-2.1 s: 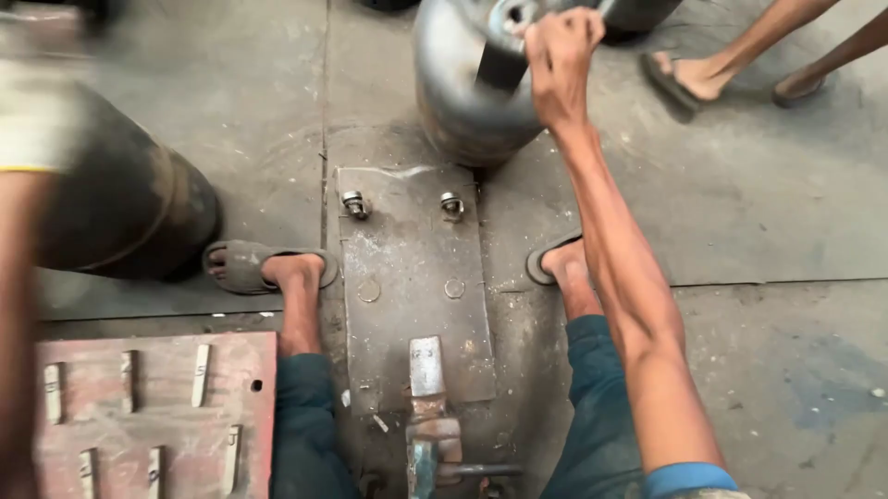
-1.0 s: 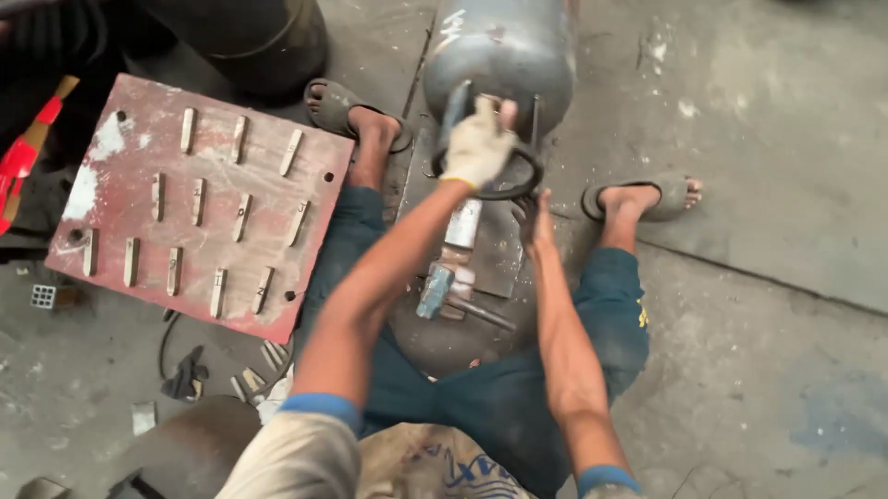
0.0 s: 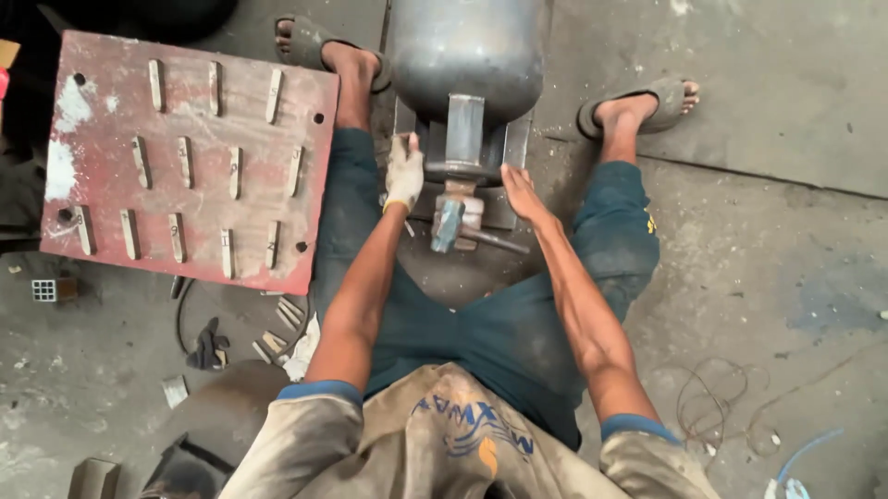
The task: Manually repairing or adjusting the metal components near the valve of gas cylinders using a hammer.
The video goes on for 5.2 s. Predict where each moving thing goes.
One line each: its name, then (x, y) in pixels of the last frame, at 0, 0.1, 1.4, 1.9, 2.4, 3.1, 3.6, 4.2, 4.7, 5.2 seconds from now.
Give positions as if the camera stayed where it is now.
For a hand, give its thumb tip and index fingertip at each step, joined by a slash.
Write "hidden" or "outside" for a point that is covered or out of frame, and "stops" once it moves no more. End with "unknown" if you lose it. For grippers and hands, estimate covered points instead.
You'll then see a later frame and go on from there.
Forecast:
grey gas cylinder marked 194: (468, 62) (467, 64) (417, 94) stops
hammer: (454, 227) (454, 227) (482, 170) (461, 247) (723, 129) (455, 221) (451, 223) (457, 228) (663, 116) (486, 169)
steel punch marked N: (272, 244) (272, 244) (268, 254) (433, 162) (478, 146) (370, 183) (262, 234) stops
steel punch marked H: (226, 252) (226, 252) (226, 252) (226, 252) (226, 252) (226, 252) (213, 238) (426, 150) (465, 147) (442, 136)
left hand: (413, 125)/(395, 122) (412, 144)/(410, 144) (268, 258)/(251, 244) (437, 171)/(439, 154) (472, 151)/(484, 140) (390, 183)/(376, 168) (258, 248)/(225, 232) (432, 161)/(427, 147) (457, 150)/(464, 143) (441, 157)/(444, 144)
right hand: (510, 161)/(511, 156) (506, 178)/(505, 171) (494, 190)/(502, 201) (472, 271)/(476, 275) (565, 197)/(569, 215) (477, 239)/(484, 247) (472, 245)/(481, 259) (471, 254)/(476, 267) (521, 186)/(535, 212) (503, 214)/(503, 232)

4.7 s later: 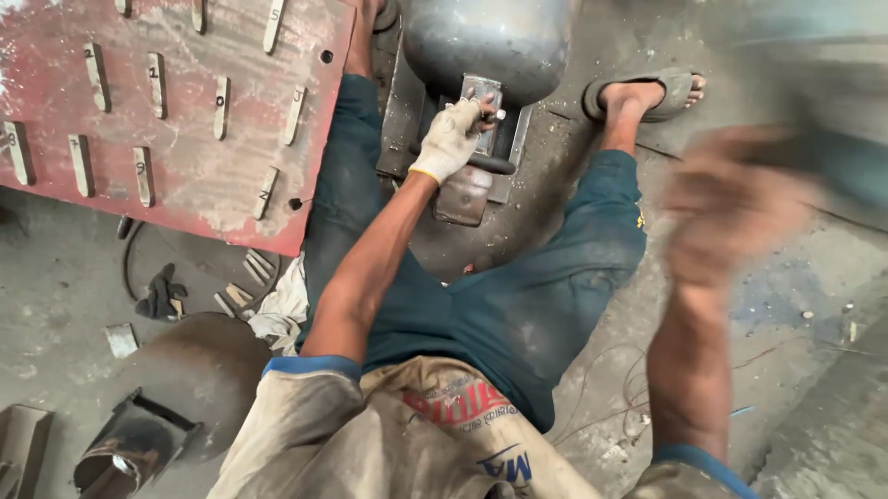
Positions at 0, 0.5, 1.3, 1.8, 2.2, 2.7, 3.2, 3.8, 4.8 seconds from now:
grey gas cylinder marked 194: (488, 49) (488, 49) (488, 49) (488, 49) (522, 17) (507, 7) (498, 2) outside outside
hammer: (832, 159) (554, 154) (490, 203) (487, 204) (487, 220) (482, 215) (595, 114) (488, 158) (486, 197)
steel punch marked H: (491, 114) (473, 100) (356, 237) (205, 186) (218, 169) stops
steel punch marked 5: (273, 25) (273, 25) (273, 25) (273, 25) (273, 25) (273, 25) (273, 25) (273, 25) (505, 55)
left hand: (476, 114)/(486, 107) (463, 120)/(470, 107) (343, 231)/(366, 211) (224, 199)/(197, 192) (370, 119)/(364, 119) (420, 101)/(446, 124) (424, 87)/(410, 91) (425, 82)/(411, 81) (491, 75)/(492, 58)
right hand: (568, 176)/(573, 203) (527, 195)/(522, 214) (490, 225)/(494, 245) (486, 227)/(487, 245) (486, 242)/(481, 260) (485, 240)/(482, 250) (566, 156)/(556, 178) (490, 188)/(491, 195) (490, 220)/(492, 224)

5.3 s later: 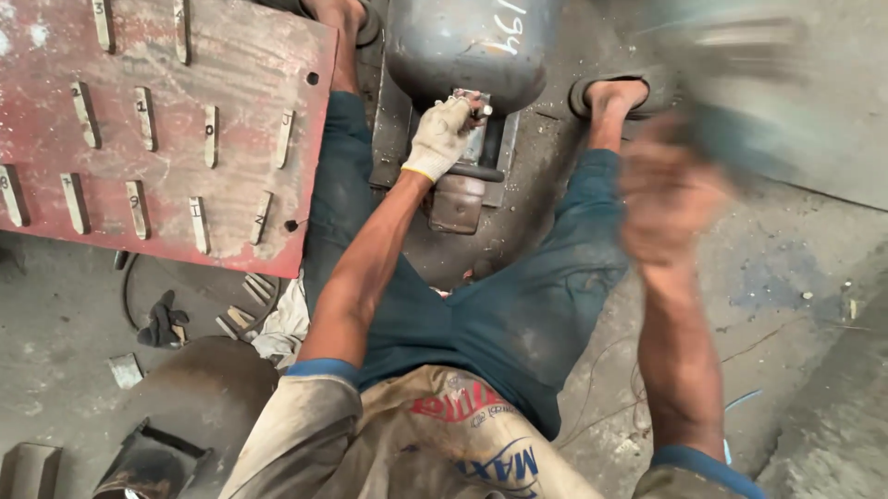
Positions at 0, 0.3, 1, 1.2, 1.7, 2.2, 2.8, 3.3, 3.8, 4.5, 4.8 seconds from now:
hammer: (742, 125) (518, 131) (469, 214) (472, 219) (463, 221) (590, 138) (507, 189) (731, 146) (504, 188) (473, 210) (473, 215)
steel punch marked 5: (480, 109) (476, 105) (224, 57) stops
steel punch marked 4: (180, 30) (180, 30) (180, 30) (164, 25) (428, 98) (470, 119) (457, 123) (463, 122) (442, 133) (158, 51) (158, 51)
left hand: (477, 121)/(478, 105) (465, 117)/(477, 102) (237, 52)/(216, 35) (197, 31)/(153, 6) (430, 98)/(426, 87) (466, 129)/(471, 113) (457, 124)/(459, 92) (453, 134)/(464, 119) (450, 142)/(454, 117) (175, 51)/(154, 34) (110, 50)/(89, 27)
right hand: (607, 142)/(598, 148) (505, 157)/(511, 163) (469, 236)/(476, 243) (472, 241)/(479, 247) (466, 246)/(470, 249) (563, 180)/(567, 203) (499, 207)/(503, 212) (607, 172)/(599, 190) (491, 211)/(496, 216) (474, 236)/(474, 254) (478, 238)/(482, 257)

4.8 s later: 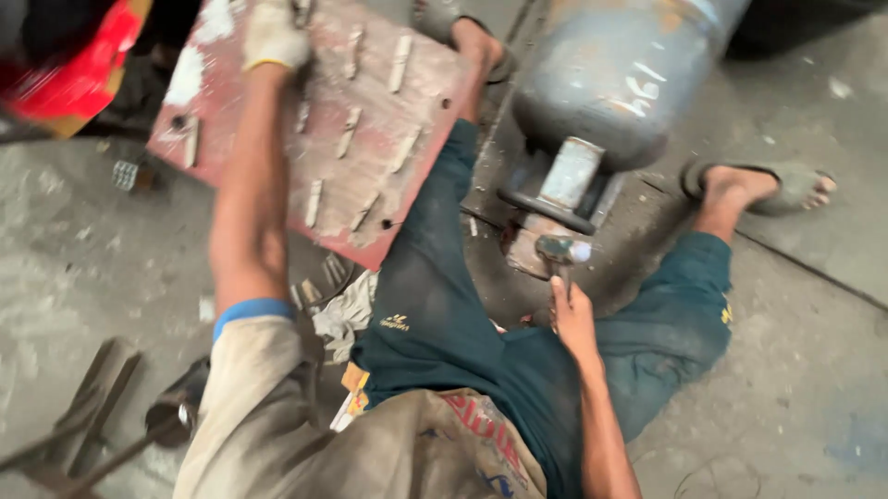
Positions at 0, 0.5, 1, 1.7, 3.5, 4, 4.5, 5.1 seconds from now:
hammer: (561, 252) (565, 243) outside (559, 244) (805, 245) (608, 212) (578, 243) (571, 239)
steel punch marked 3: (301, 14) (597, 152) (584, 156) (463, 85) (303, 19) stops
steel punch marked 1: (302, 111) (302, 111) (302, 111) (302, 111) (583, 150) (570, 134) (311, 70) (296, 71)
left hand: (291, 23)/(281, 1) (574, 156)/(585, 138) (567, 166)/(587, 146) (477, 92)/(473, 69) (563, 166)/(585, 147) (561, 157)/(575, 135) (328, 71)/(314, 39) (253, 148)/(228, 135)
right hand: (558, 276)/(556, 296) (560, 274)/(555, 294) (724, 247)/(711, 243) (550, 266)/(550, 278) (678, 238)/(679, 245) (592, 241)/(592, 247) (570, 268)/(567, 286) (565, 264)/(562, 285)

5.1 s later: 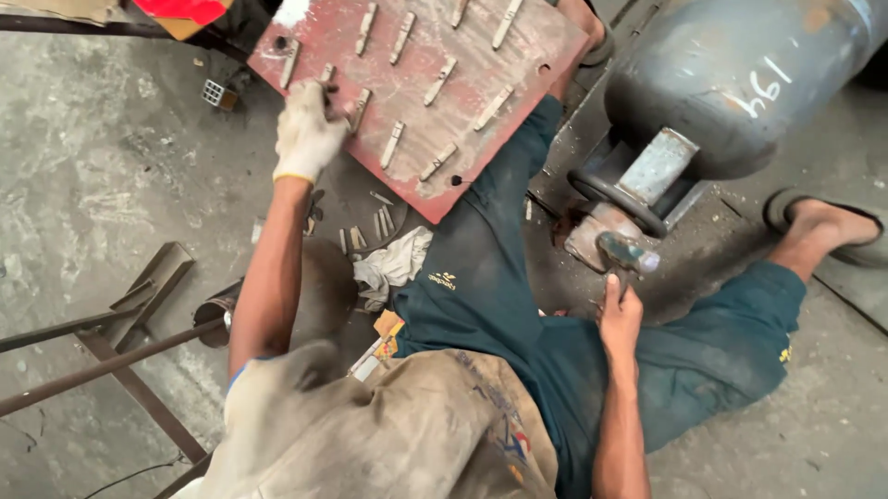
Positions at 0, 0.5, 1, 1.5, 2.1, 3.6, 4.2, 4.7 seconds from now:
hammer: (624, 255) (621, 258) (625, 256) outside (603, 253) (668, 237) (686, 212) (580, 238)
steel punch marked 9: (358, 109) (477, 121) (663, 173) (657, 176) (490, 135) (340, 129) stops
steel punch marked J: (493, 107) (493, 107) (493, 107) (493, 107) (493, 107) (660, 171) (636, 177) (457, 108)
left hand: (345, 105)/(325, 88) (471, 125)/(487, 100) (639, 186)/(666, 170) (635, 186)/(660, 167) (500, 144)/(505, 122) (648, 181)/(668, 166) (622, 180)/(645, 163) (455, 125)/(452, 110)
right hand: (613, 279)/(606, 299) (606, 280)/(596, 290) (612, 279)/(610, 286) (827, 284)/(789, 263) (592, 279)/(604, 278) (649, 271)/(639, 288) (660, 243)/(660, 236) (585, 263)/(609, 253)

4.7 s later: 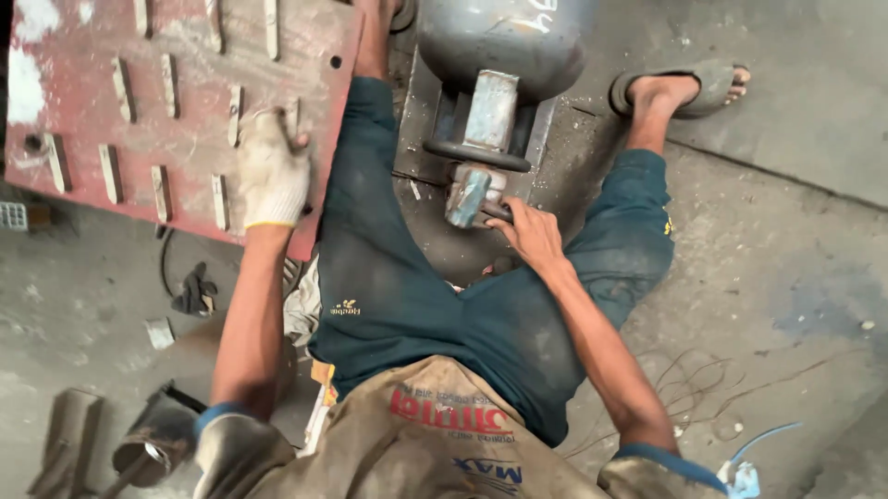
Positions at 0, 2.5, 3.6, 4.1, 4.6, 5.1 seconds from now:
grey gas cylinder marked 194: (504, 50) outside hidden hidden hidden hidden
plain grey gas cylinder: hidden outside outside (522, 49) (516, 80) (516, 80)
hammer: (472, 200) (493, 242) (493, 242) (493, 242) (485, 229) (502, 239)
steel punch marked N: (290, 199) (290, 199) (290, 199) (290, 199) (301, 209) (388, 197)
steel punch marked J: (293, 119) hidden (295, 165) stops
left hand: (298, 139)/(285, 125) outside (426, 63)/(404, 55) (453, 132)/(442, 122) (314, 245)/(292, 218) (395, 220)/(395, 211)
right hand: (491, 217)/(508, 199) outside (542, 118)/(540, 117) (537, 171)/(535, 170) (498, 238)/(527, 239) (497, 258)/(506, 257)

